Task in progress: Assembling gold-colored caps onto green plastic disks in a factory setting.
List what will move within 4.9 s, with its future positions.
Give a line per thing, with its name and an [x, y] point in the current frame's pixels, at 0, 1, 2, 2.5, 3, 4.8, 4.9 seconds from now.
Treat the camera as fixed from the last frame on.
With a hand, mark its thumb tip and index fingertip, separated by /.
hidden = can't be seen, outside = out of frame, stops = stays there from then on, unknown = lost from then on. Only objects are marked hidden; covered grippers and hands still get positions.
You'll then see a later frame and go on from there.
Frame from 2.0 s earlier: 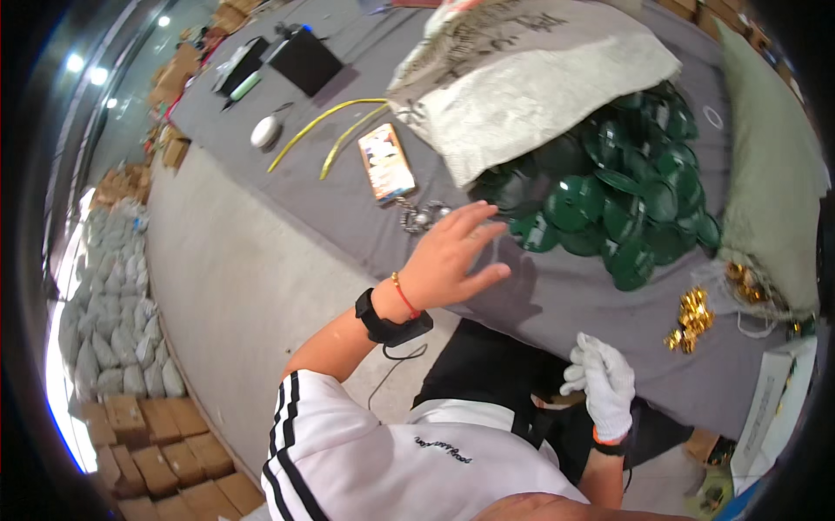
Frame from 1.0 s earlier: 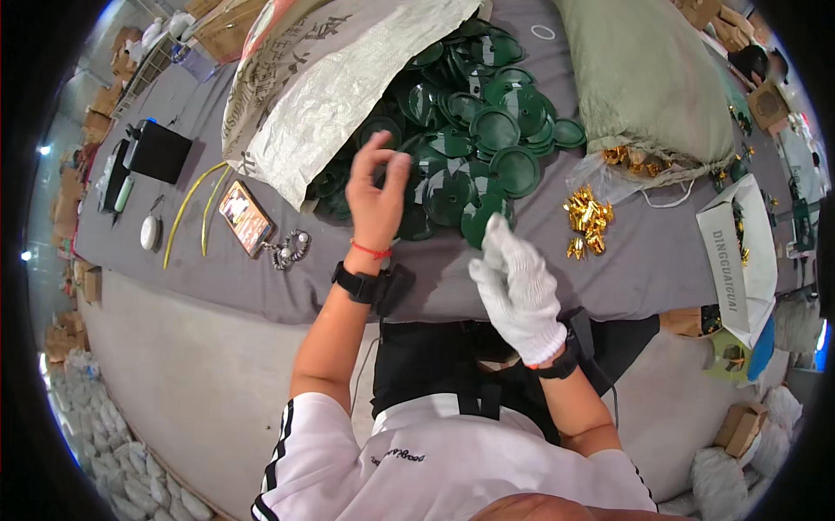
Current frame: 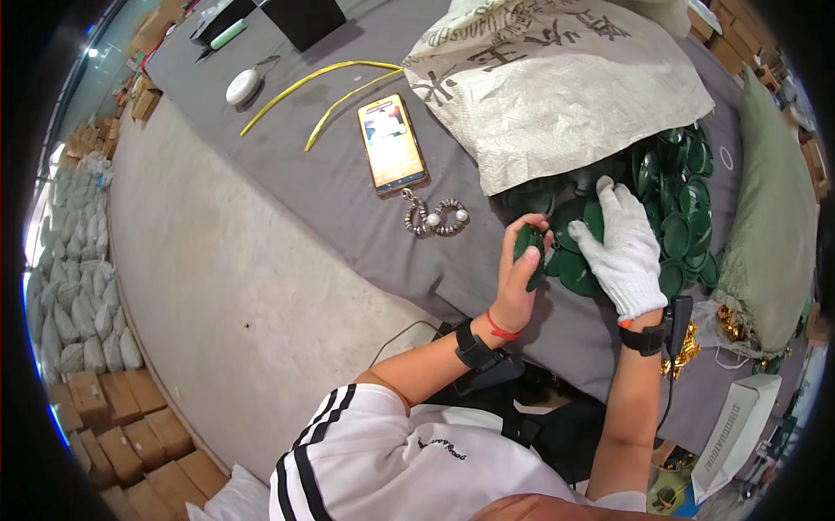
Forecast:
stack of green plastic disks: [528, 255] [536, 253] [558, 270] [537, 259] [567, 300] [561, 320] [570, 324]
left hand: [529, 247]/[538, 216] [520, 236]/[543, 213] [564, 256]/[581, 229] [478, 223]/[554, 216] [560, 282]/[589, 253] [557, 311]/[583, 284] [562, 314]/[589, 288]
right hand: [587, 223]/[610, 176] [589, 237]/[597, 176] [534, 294]/[573, 225] [567, 280]/[576, 224] [587, 300]/[619, 252] [629, 390]/[645, 365] [652, 381]/[670, 361]

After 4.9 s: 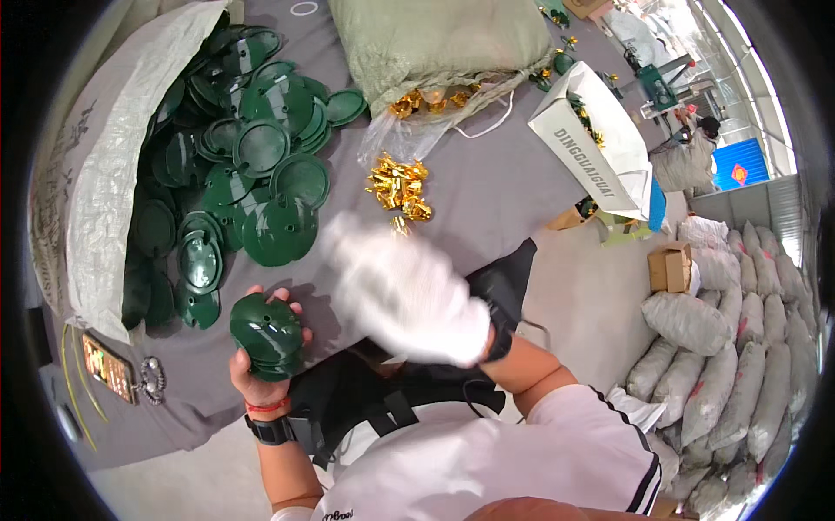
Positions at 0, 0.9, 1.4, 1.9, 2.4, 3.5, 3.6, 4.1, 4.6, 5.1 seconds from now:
stack of green plastic disks: [266, 335] [361, 371] [373, 392] [377, 386] [353, 385] [382, 402] [385, 387] [347, 390] [277, 383] [278, 379]
gold crown-shaped cap: [399, 227] [399, 227] [399, 227] [399, 227] [399, 227] [403, 389] [404, 380] hidden hidden hidden
left hand: [237, 353]/[253, 287] [372, 395]/[341, 323] [384, 395]/[377, 353] [395, 381]/[389, 360] [351, 363]/[355, 348] [379, 368]/[395, 365] [410, 389]/[388, 355] [367, 394]/[366, 361] [237, 402]/[283, 348] [237, 396]/[285, 346]
right hand: [369, 278]/[352, 248] [381, 338]/[390, 344] [410, 383]/[406, 385] [404, 385]/[411, 378] [427, 296]/[423, 283] [411, 378]/[390, 367] [405, 381]/[396, 381] [402, 328]/[402, 318] [354, 275]/[354, 268] [335, 285]/[334, 282]

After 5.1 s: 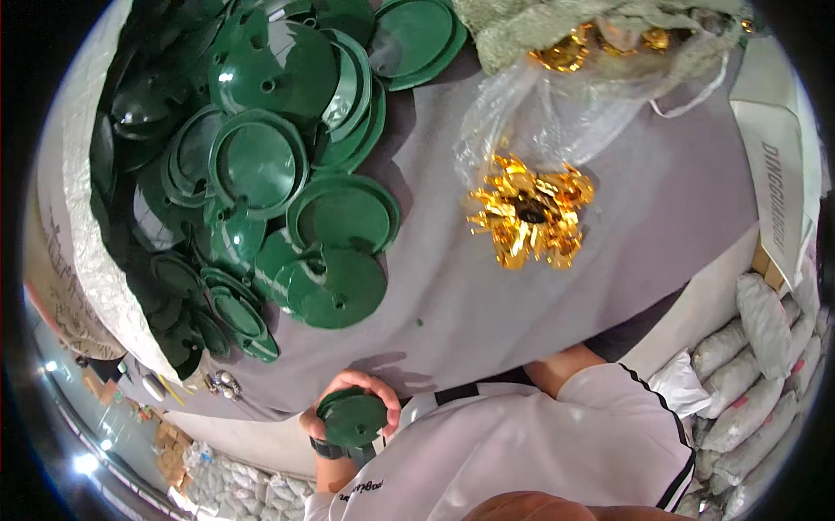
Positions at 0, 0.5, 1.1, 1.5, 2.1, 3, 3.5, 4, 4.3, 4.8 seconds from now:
stack of green plastic disks: [352, 418] [351, 412] [352, 413] [357, 407] [380, 397] [434, 423] [423, 371] [444, 437] [443, 434] [454, 395]
gold crown-shaped cap: hidden hidden hidden hidden hidden [481, 412] [458, 344] [486, 408] [481, 413] [478, 390]
gold crown-shaped cap: hidden hidden hidden hidden hidden [477, 391] [494, 300] stops
left hand: [310, 432]/[361, 379] [302, 421]/[355, 369] [309, 428]/[361, 374] [311, 415]/[363, 360] [341, 405]/[371, 338] [408, 425]/[446, 372] [389, 370]/[426, 301] [429, 439]/[469, 389] [428, 429]/[471, 395] [473, 407]/[474, 367]
right hand: [437, 235]/[436, 224] [430, 245]/[427, 232] [423, 272]/[420, 264] [430, 334]/[427, 322] [571, 246]/[582, 234] [489, 416]/[494, 415] [474, 354]/[474, 338] [492, 410]/[497, 413] [489, 416]/[489, 418] [481, 374]/[490, 388]

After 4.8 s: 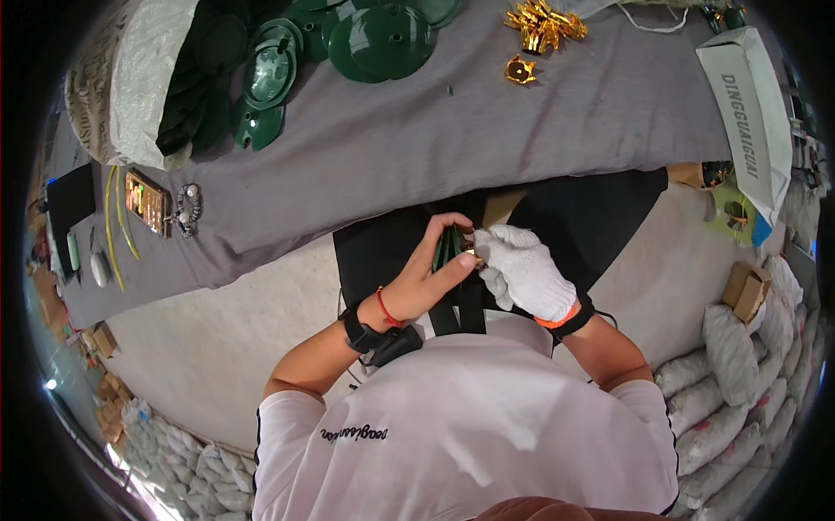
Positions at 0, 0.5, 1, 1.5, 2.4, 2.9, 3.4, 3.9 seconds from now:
gold crown-shaped cap: [474, 257] [472, 228] hidden hidden hidden hidden hidden hidden
gold crown-shaped cap: [521, 70] [521, 70] [508, 150] [477, 249] hidden hidden hidden hidden
gold crown-shaped cap: hidden hidden hidden hidden hidden [549, 48] [467, 231] [462, 246]
left hand: [472, 258]/[472, 226] [441, 200]/[467, 206] [422, 203]/[467, 206] [444, 202]/[479, 211] [456, 218]/[474, 210] [455, 211]/[490, 197] [390, 194]/[471, 178] [424, 227]/[475, 212]
right hand: [479, 233]/[487, 256] [485, 219]/[499, 222] [512, 163]/[513, 162] [480, 264]/[480, 263] [522, 53]/[554, 51] [525, 43]/[574, 19] [470, 239]/[477, 243] [462, 264]/[476, 261]

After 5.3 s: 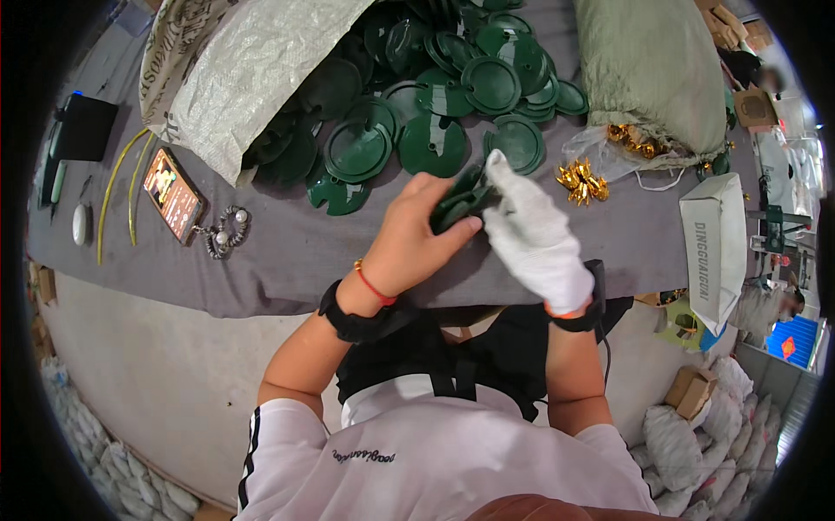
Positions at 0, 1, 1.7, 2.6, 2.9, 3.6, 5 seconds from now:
stack of green plastic disks: [461, 199] [350, 208] [445, 254] [477, 267] [464, 268] [473, 311] [462, 289]
gold crown-shaped cap: hidden hidden hidden [594, 188] [600, 232] [510, 327] hidden
left hand: [473, 228]/[465, 183] [339, 212]/[353, 176] [374, 248]/[442, 217] [470, 273]/[489, 237] [468, 288]/[460, 239] [502, 342]/[478, 290] [478, 305]/[480, 251]
right hand: [492, 220]/[500, 161] [431, 146]/[472, 111] [449, 281]/[483, 190] [599, 196]/[612, 170] [591, 239]/[594, 241] [510, 339]/[515, 326] [484, 346]/[497, 306]

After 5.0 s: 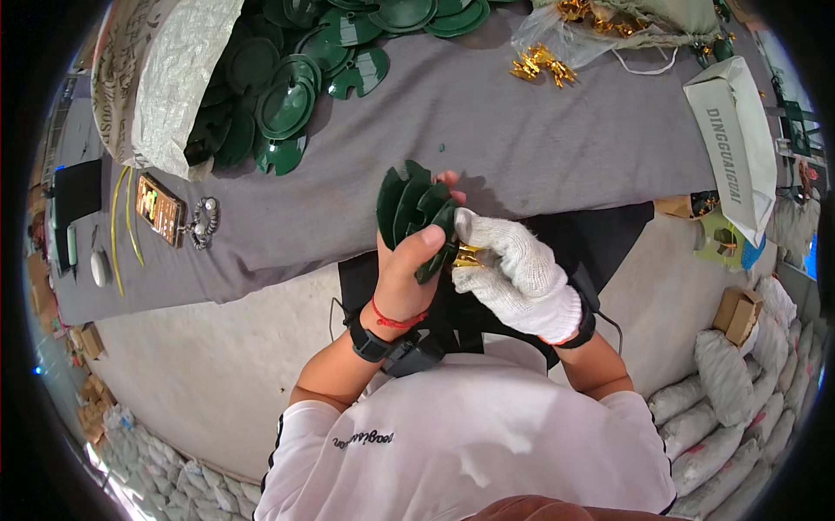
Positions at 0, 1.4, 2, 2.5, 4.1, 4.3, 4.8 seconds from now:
stack of green plastic disks: [416, 218] [453, 270] [391, 183] [428, 217] [406, 224] [406, 221] [437, 230]
gold crown-shaped cap: hidden hidden hidden [526, 68] [526, 68] [525, 79] [482, 239]
left hand: [430, 230]/[435, 173] [489, 309]/[449, 252] [336, 187]/[412, 147] [404, 227]/[444, 177] [358, 275]/[412, 188] [352, 222]/[433, 178] [422, 228]/[444, 171]
right hand: [461, 279]/[465, 230] [472, 281]/[468, 315] [560, 90]/[586, 65] [458, 261]/[477, 216] [537, 155]/[556, 122] [511, 81]/[533, 57] [446, 261]/[474, 238]

